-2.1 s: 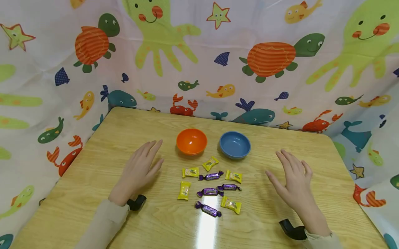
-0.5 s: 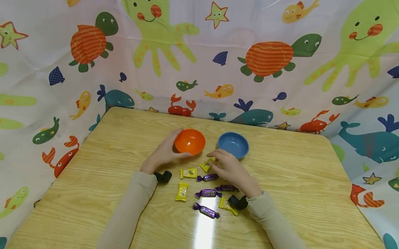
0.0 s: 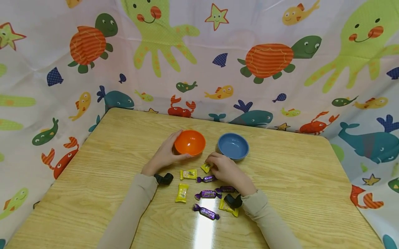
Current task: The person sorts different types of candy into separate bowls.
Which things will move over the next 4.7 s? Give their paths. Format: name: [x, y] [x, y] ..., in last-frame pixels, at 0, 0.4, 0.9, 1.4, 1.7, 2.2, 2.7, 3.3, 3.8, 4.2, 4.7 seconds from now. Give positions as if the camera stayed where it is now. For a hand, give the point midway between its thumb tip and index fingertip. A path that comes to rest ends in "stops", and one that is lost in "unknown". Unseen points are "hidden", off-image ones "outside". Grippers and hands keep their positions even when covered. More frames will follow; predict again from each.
yellow wrapped candy: [207, 167] [206, 166] [206, 166] [206, 166] [205, 166] [206, 163] [200, 147] [187, 143] stops
right hand: [210, 165] [210, 165] [208, 166] [208, 166] [208, 167] [209, 163] [202, 149] [190, 144] [189, 146] [188, 144] [191, 156]

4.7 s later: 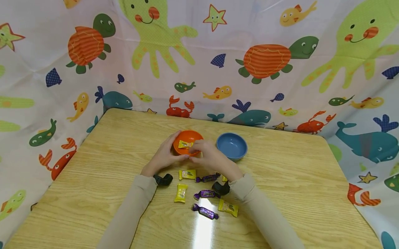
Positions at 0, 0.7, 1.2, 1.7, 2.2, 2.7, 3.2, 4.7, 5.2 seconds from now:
yellow wrapped candy: [187, 174] [187, 174] [187, 175] [188, 174] [190, 165] [193, 146] [188, 144] [190, 148] [190, 148]
right hand: [190, 156] [188, 172] [188, 176] [189, 175] [191, 166] [193, 147] [190, 145] [190, 151] [187, 180]

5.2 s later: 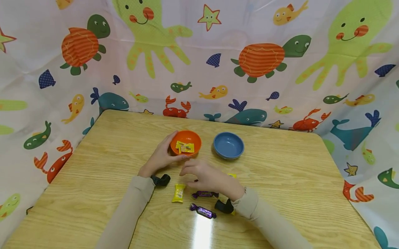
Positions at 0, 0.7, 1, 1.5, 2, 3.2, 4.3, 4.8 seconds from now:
yellow wrapped candy: [178, 193] [178, 196] [178, 198] [179, 191] [181, 168] [183, 142] stops
right hand: [184, 179] [182, 192] [183, 194] [184, 189] [185, 168] [187, 142] [194, 142] [212, 153]

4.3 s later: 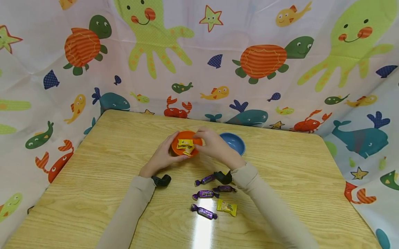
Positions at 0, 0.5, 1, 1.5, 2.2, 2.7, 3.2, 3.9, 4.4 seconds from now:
yellow wrapped candy: [229, 178] [229, 178] [229, 178] [229, 177] [222, 169] [205, 155] [185, 146] stops
right hand: [195, 142] [213, 154] [226, 171] [230, 178] [224, 169] [207, 156] [188, 148] stops

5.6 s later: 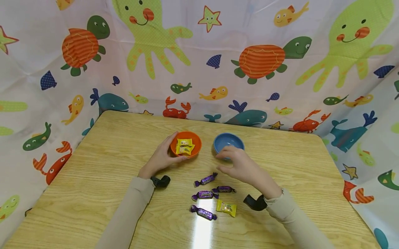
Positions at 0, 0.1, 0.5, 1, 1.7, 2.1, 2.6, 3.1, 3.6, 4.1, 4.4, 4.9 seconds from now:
yellow wrapped candy: [226, 208] [226, 208] [226, 208] [227, 207] [225, 205] [221, 192] [210, 165] [193, 145] [185, 144] stops
right hand: [217, 163] [219, 169] [230, 190] [229, 206] [229, 205] [226, 192] [213, 167] [196, 147] [190, 145] [190, 146] [189, 145] [189, 140]

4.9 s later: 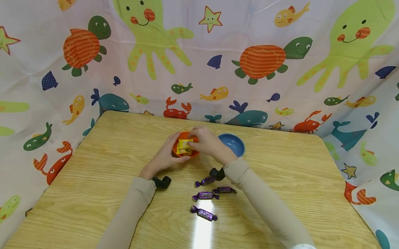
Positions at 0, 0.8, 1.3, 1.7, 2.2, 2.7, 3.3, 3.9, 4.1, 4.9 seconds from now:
purple twist-wrapped candy: [207, 181] [207, 181] [207, 181] [207, 181] [210, 181] [223, 177] [240, 152] [230, 145] [229, 147] [226, 148]
left hand: [187, 144] [205, 135] [222, 141] [227, 146] [227, 147] unknown
right hand: [190, 141] [214, 149] [215, 175] [211, 180] [214, 181] [227, 177] [244, 154] [234, 145] [232, 147] [230, 149]

